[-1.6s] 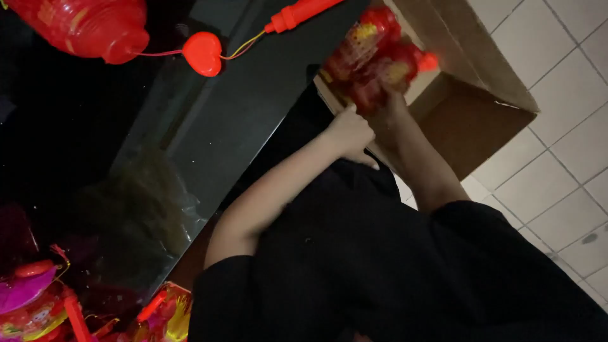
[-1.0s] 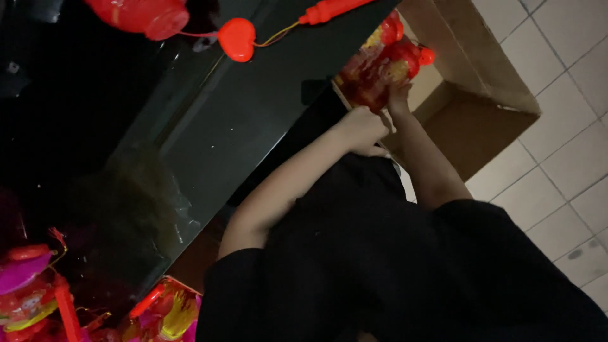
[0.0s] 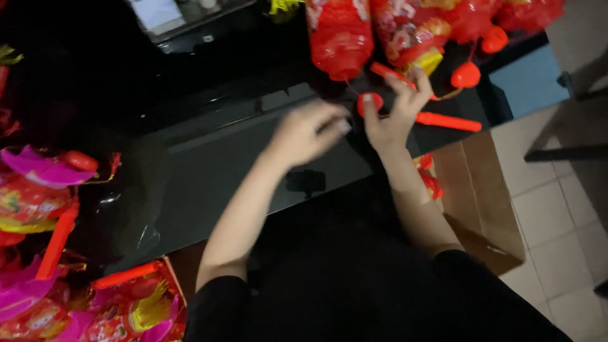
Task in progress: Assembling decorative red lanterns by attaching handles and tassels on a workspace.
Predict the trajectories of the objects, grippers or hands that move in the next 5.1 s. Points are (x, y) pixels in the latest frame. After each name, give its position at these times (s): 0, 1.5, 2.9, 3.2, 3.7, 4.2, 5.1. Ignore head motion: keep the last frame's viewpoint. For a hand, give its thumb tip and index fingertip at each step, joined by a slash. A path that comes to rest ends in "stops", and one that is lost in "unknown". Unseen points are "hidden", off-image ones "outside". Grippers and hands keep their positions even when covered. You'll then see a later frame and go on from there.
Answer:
red cylindrical lantern with handle and yellow tassel: (339, 30) (268, 80) (248, 108) (253, 97) (243, 94) (245, 97) (263, 84)
left hand: (345, 126)/(346, 117) (241, 80)/(251, 59) (237, 75)/(241, 62) (245, 78)/(236, 46) (236, 73)/(216, 52) (243, 85)/(222, 60) (282, 102)/(262, 73)
right hand: (371, 95)/(388, 78) (298, 25)/(277, 10) (246, 82)/(228, 55) (246, 66)/(234, 47) (242, 75)/(221, 54) (250, 79)/(246, 77) (285, 89)/(277, 75)

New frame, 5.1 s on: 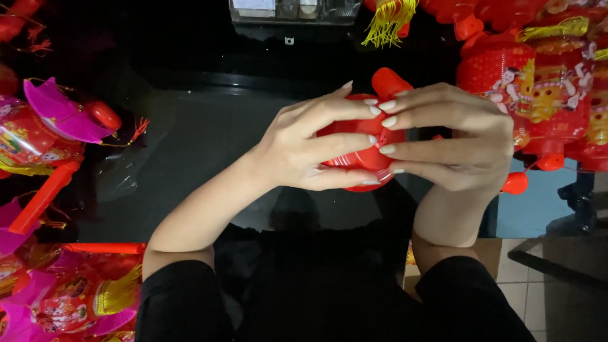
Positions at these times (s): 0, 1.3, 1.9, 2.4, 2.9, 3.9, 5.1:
red cylindrical lantern with handle and yellow tassel: (359, 144) (355, 146) (364, 148) (366, 145) (359, 138) (307, 104) (302, 106)
left hand: (378, 180)/(373, 143) (371, 180)/(353, 123) (373, 172)/(379, 147) (374, 160)/(367, 154) (348, 196)/(322, 83) (276, 105)/(315, 90) (265, 87)/(297, 84)
right hand: (385, 165)/(388, 152) (383, 146)/(377, 136) (389, 133)/(377, 107) (384, 133)/(367, 106) (389, 110)/(376, 87) (300, 118)/(339, 59) (304, 182)/(299, 206)

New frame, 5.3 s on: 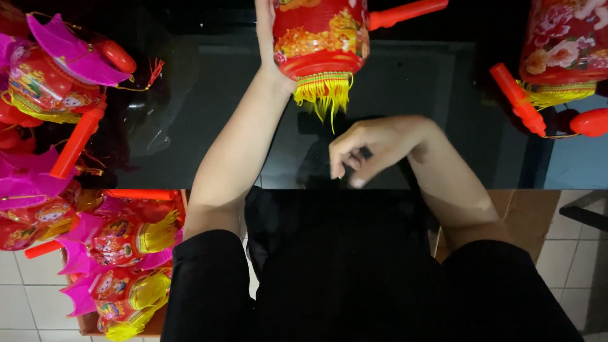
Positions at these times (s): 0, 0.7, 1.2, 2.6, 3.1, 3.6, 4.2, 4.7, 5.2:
red cylindrical lantern with handle and yellow tassel: (320, 33) (326, 38) (326, 38) (358, 51) (387, 28) (379, 35) (377, 31) (372, 36) (378, 42)
left hand: (278, 10)/(317, 7) (267, 9)/(306, 6) (271, 10)/(310, 2) (295, 16)/(340, 12) (330, 18)/outside (332, 42)/(356, 26) (340, 61)/outside (335, 55)/outside (329, 49)/(357, 18)
right hand: (354, 187)/(337, 177) (368, 77)/(369, 91) (386, 136)/(366, 124) (435, 82)/(365, 28) (431, 44)/(399, 13) (425, 50)/(379, 27) (418, 42)/(370, 21) (420, 38)/(363, 26) (432, 42)/(382, 18)

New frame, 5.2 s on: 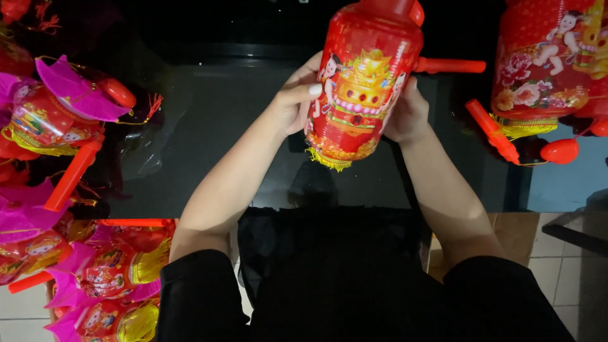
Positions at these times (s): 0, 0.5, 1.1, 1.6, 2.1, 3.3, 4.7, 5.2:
red cylindrical lantern with handle and yellow tassel: (363, 84) (359, 84) (367, 79) (357, 81) (363, 78) (364, 67) (356, 66) (361, 59)
left hand: (319, 90)/(344, 63) (330, 106)/(337, 47) (320, 86)/(342, 61) (321, 92)/(330, 52) (317, 73)/(334, 47) (308, 76)/(328, 24) (321, 93)/(328, 61) (312, 68)/(324, 30)
right hand: (411, 84)/(367, 62) (403, 90)/(351, 71) (412, 89)/(368, 71) (402, 90)/(350, 68) (402, 96)/(356, 70) (387, 98)/(366, 49) (386, 107)/(381, 38) (388, 101)/(383, 39)

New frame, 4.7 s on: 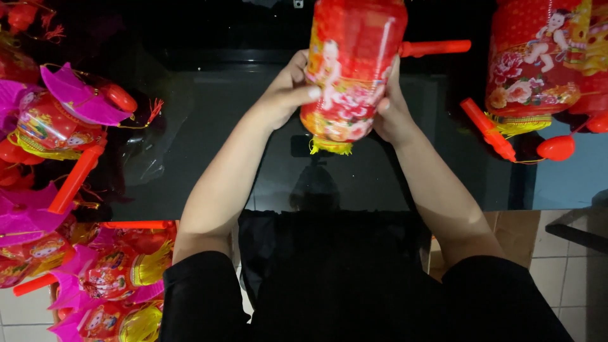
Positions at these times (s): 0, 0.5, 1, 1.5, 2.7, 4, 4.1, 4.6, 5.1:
red cylindrical lantern with handle and yellow tassel: (351, 66) (357, 60) (325, 79) (267, 122) (237, 124) (223, 121) (226, 121) (224, 122) (214, 122)
left hand: (318, 94)/(325, 63) (309, 70)/(321, 33) (292, 87)/(316, 74) (246, 131)/(264, 105) (363, 59)/(368, 40) (352, 65)/(361, 59) (353, 66)/(360, 60) (349, 65)/(356, 55) (341, 60)/(350, 53)
right hand: (382, 106)/(375, 39) (383, 100)/(377, 40) (384, 71)/(391, 45) (405, 83)/(417, 64) (381, 93)/(383, 61) (380, 101)/(390, 110) (380, 104)/(393, 111) (392, 97)/(399, 123) (379, 104)/(396, 91)

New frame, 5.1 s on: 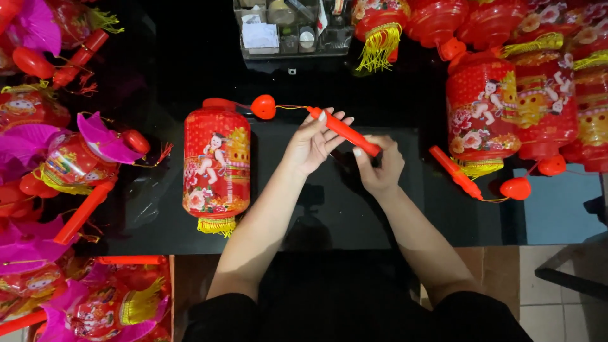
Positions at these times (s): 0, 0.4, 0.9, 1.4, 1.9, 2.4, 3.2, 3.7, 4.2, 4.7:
red cylindrical lantern with handle and yellow tassel: (217, 162) (219, 162) (216, 162) (215, 162) (215, 163) (216, 162) (210, 164) (216, 162) (223, 163) (228, 169)
left hand: (324, 115)/(332, 109) (322, 112)/(330, 106) (318, 109)/(325, 104) (322, 110)/(328, 105) (322, 109)/(329, 105) (321, 107)/(328, 107) (311, 105)/(316, 112) (314, 109)/(322, 126) (330, 131)/(326, 158) (362, 172)/(357, 176)
right hand: (355, 149)/(369, 138) (359, 140)/(363, 143) (361, 141)/(368, 127) (350, 145)/(363, 128) (357, 138)/(365, 124) (359, 134)/(364, 125) (387, 133)/(389, 124) (430, 169)/(433, 152) (422, 162)/(424, 148) (405, 168)/(405, 156)

